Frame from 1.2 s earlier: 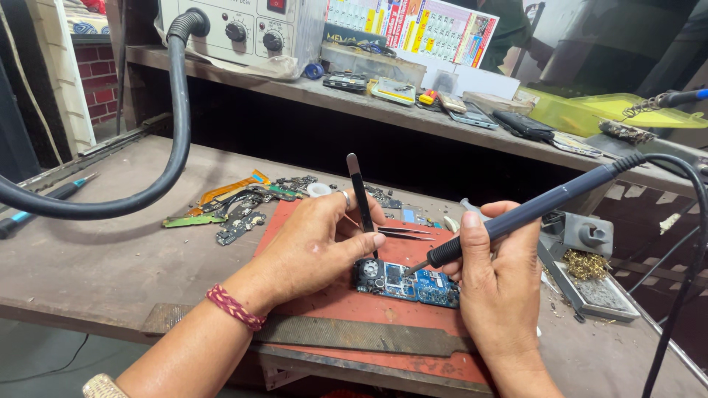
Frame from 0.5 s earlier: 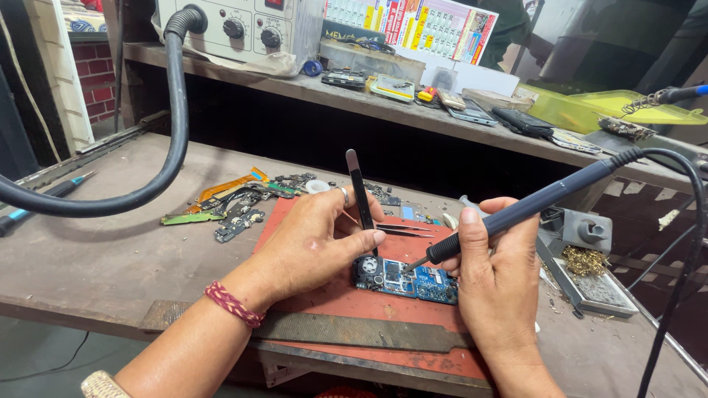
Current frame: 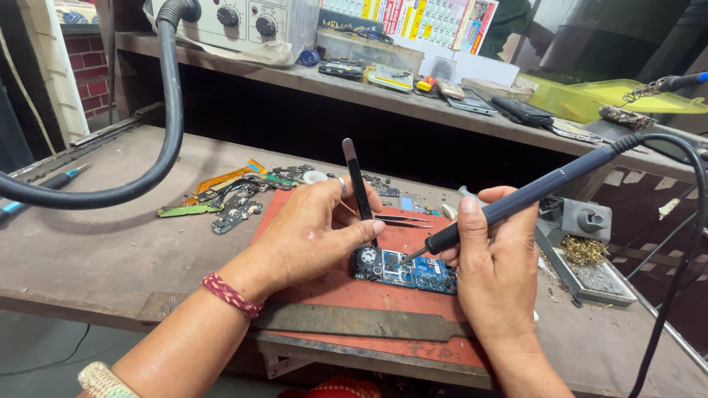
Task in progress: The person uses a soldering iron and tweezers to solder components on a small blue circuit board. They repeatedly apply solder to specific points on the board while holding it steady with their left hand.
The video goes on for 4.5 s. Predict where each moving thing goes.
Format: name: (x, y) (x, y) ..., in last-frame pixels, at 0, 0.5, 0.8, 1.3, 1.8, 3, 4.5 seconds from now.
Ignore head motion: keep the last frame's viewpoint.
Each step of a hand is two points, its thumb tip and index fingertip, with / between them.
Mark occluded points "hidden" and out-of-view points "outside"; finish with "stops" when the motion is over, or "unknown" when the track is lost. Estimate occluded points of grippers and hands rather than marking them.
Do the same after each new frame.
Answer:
grey-blue soldering iron: (524, 197) (526, 196) (533, 192) (517, 183) (521, 193) stops
right hand: (469, 198)/(480, 199) (471, 198)/(482, 198) (483, 191)/(492, 195) (473, 185)/(477, 190) (481, 192)/(482, 194) (475, 195)/(478, 196) (474, 198)/(479, 196)

